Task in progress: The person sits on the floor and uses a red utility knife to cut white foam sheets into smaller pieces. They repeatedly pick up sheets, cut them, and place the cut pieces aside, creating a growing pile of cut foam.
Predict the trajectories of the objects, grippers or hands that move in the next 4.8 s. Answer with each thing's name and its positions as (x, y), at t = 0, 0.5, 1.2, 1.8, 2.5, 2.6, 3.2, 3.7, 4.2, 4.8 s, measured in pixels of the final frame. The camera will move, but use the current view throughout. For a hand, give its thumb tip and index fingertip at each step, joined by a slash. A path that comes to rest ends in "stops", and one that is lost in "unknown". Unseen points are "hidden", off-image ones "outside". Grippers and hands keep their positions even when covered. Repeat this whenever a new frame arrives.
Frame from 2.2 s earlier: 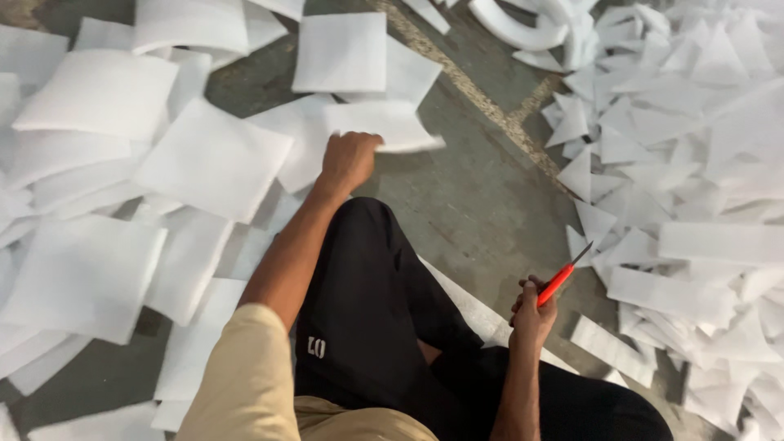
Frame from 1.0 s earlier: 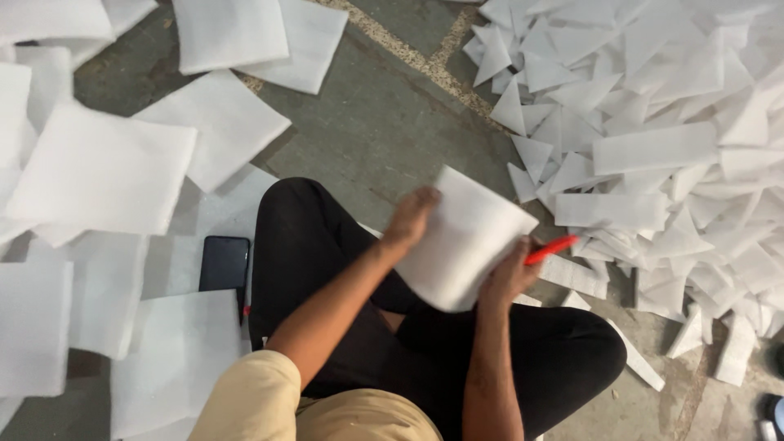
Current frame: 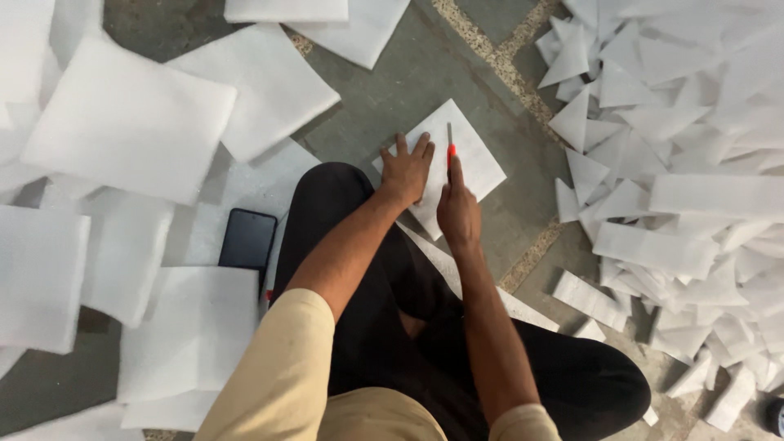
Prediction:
red utility knife: (451, 159) (449, 129) (450, 254) (454, 131) (444, 275) (446, 274) (456, 159) (447, 240) (452, 243) (457, 152)
left hand: (417, 201)/(430, 141) (419, 203)/(429, 141) (428, 195)/(425, 166) (422, 196)/(432, 145) (421, 202)/(433, 143) (424, 201)/(431, 147) (426, 206)/(430, 152) (426, 204)/(431, 152) (428, 190)/(434, 166) (425, 188)/(438, 152)
right hand: (445, 185)/(458, 153) (447, 150)/(454, 125) (449, 283)/(459, 252) (451, 157)/(460, 128) (445, 303)/(451, 269) (447, 304)/(455, 270) (452, 184)/(461, 154) (445, 267)/(452, 231) (449, 273)/(462, 242) (451, 174)/(462, 145)

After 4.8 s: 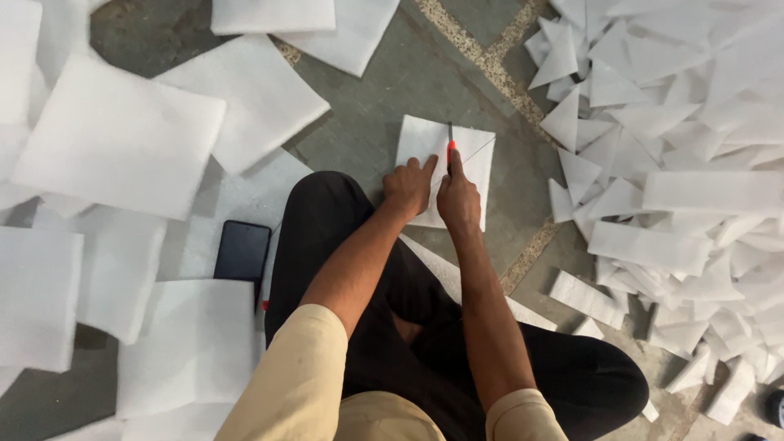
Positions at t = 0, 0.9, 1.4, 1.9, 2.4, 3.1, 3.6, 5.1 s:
red utility knife: (451, 154) (501, 215) (502, 212) (482, 220) (470, 220) (466, 238) (539, 231) (529, 227)
white foam sheet: (443, 173) (456, 199) (454, 211) (458, 201) (435, 213) (442, 239) (425, 191) hidden
white foam sheet: (249, 100) (249, 100) (249, 100) (249, 100) (249, 100) (249, 100) (249, 100) (277, 106)
left hand: (420, 192)/(432, 155) (424, 190)/(432, 170) (438, 193)/(431, 171) (456, 205)/(455, 175) (432, 188)/(436, 172) (440, 259)/(447, 229) (423, 179)/(425, 161) (342, 131)/(309, 66)
right hand: (446, 176)/(455, 147) (488, 231)/(495, 222) (482, 221)/(478, 222) (473, 223)/(469, 209) (445, 231)/(446, 224) (445, 260)/(459, 235) (506, 231)/(507, 242) (512, 227)/(499, 228)

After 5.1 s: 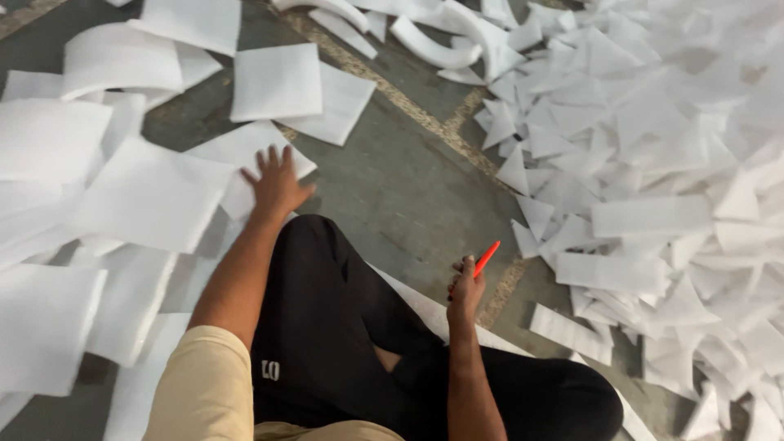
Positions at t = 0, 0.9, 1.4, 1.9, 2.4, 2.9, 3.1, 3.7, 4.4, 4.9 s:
red utility knife: (486, 258) (482, 260) (469, 258) (455, 255) (457, 262) (454, 256) (453, 258) (453, 257) (454, 254) (422, 230)
white foam sheet: (251, 162) (401, 183) (405, 222) stops
left hand: (313, 190)/(285, 145) (399, 222)/(421, 207) (387, 253)/(388, 212) (394, 257)/(392, 209) (392, 253)/(390, 205) (392, 249)/(388, 206) (393, 248)/(388, 206) (393, 248)/(389, 206) (396, 252)/(390, 207) (388, 252)/(395, 204)
right hand: (471, 260)/(462, 264) (464, 264)/(464, 264) (449, 266)/(458, 259) (439, 272)/(445, 265) (442, 278)/(449, 266) (440, 273)/(448, 260) (439, 272)/(448, 260) (440, 272)/(448, 260) (442, 268)/(450, 255) (418, 252)/(430, 225)

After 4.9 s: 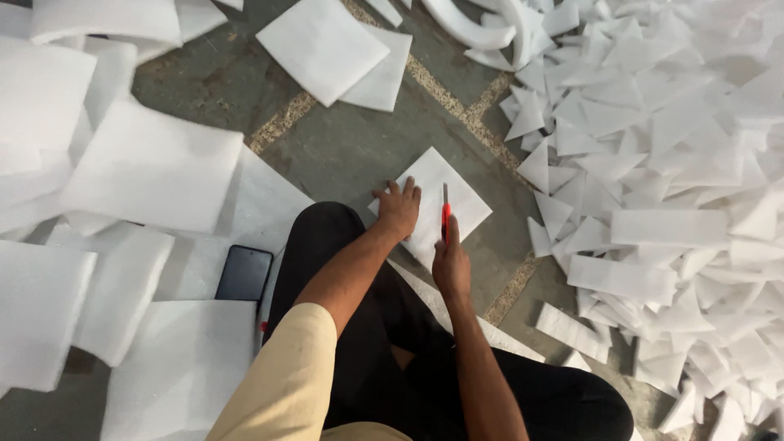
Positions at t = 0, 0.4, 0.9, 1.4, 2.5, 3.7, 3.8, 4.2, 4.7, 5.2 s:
red utility knife: (446, 220) (436, 177) (435, 198) (445, 309) (439, 167) (438, 202) (439, 192) (438, 194) (433, 300) (436, 221)
left hand: (405, 237)/(416, 187) (406, 238)/(417, 187) (404, 238)/(415, 190) (411, 232)/(413, 198) (417, 242)/(416, 187) (413, 239)/(416, 191) (415, 238)/(417, 190) (416, 238)/(416, 191) (415, 220)/(412, 212) (415, 221)/(421, 189)
right hand: (439, 243)/(455, 215) (432, 199)/(439, 171) (435, 216)/(438, 191) (448, 335)/(452, 304) (436, 185)/(442, 159) (436, 224)/(444, 198) (436, 213)/(444, 189) (437, 212)/(441, 192) (435, 328)/(440, 298) (433, 241)/(444, 214)

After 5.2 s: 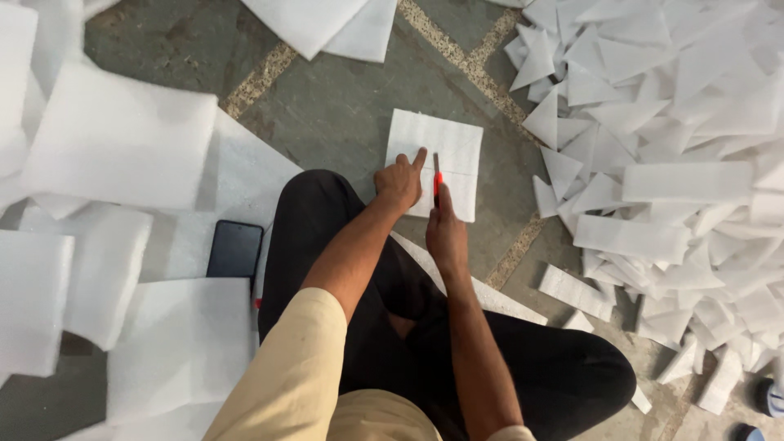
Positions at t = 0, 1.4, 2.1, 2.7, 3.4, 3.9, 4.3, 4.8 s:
red utility knife: (437, 185) (499, 199) (471, 205) (464, 216) (464, 229) (539, 226) (492, 220) (563, 258)
white foam sheet: (432, 165) (450, 190) (455, 186) (432, 209) (443, 231) (422, 179) (458, 265) hidden
left hand: (414, 184)/(421, 148) (416, 190)/(422, 156) (458, 201)/(452, 172) (428, 183)/(430, 169) (436, 246)/(444, 220) (410, 166)/(412, 156) (460, 276)/(470, 224) outside
right hand: (434, 206)/(445, 176) (490, 217)/(494, 210) (462, 213)/(456, 200) (440, 227)/(443, 221) (441, 248)/(452, 226) (510, 225)/(515, 237) (484, 226)/(479, 228) (558, 249)/(544, 244)

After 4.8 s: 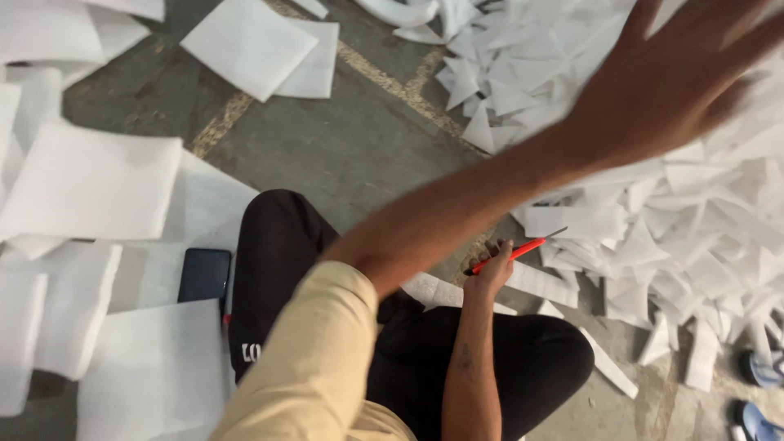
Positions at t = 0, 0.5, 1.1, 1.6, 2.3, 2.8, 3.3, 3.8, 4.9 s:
red utility knife: (517, 252) (446, 227) (508, 237) (497, 190) (422, 156) (418, 260) (419, 256) (427, 248) (433, 235)
white foam sheet: (153, 372) (153, 372) (153, 372) (153, 372) (153, 372) (153, 372) (153, 372) (153, 372) (215, 223)
left hand: (690, 97)/(771, 54) (288, 226)/(265, 192) (66, 380)/(30, 385) (119, 364)/(76, 368) (115, 371)/(56, 373) (131, 360)/(65, 355) (128, 365)/(41, 362) (24, 389)/(35, 410) (214, 211)/(209, 171)
right hand: (510, 244)/(499, 243) (432, 239)/(440, 237) (498, 249)/(510, 245) (484, 208)/(501, 203) (420, 175)/(431, 168) (419, 276)/(429, 268) (414, 270)/(423, 268) (420, 261)/(430, 263) (423, 246)/(426, 244)

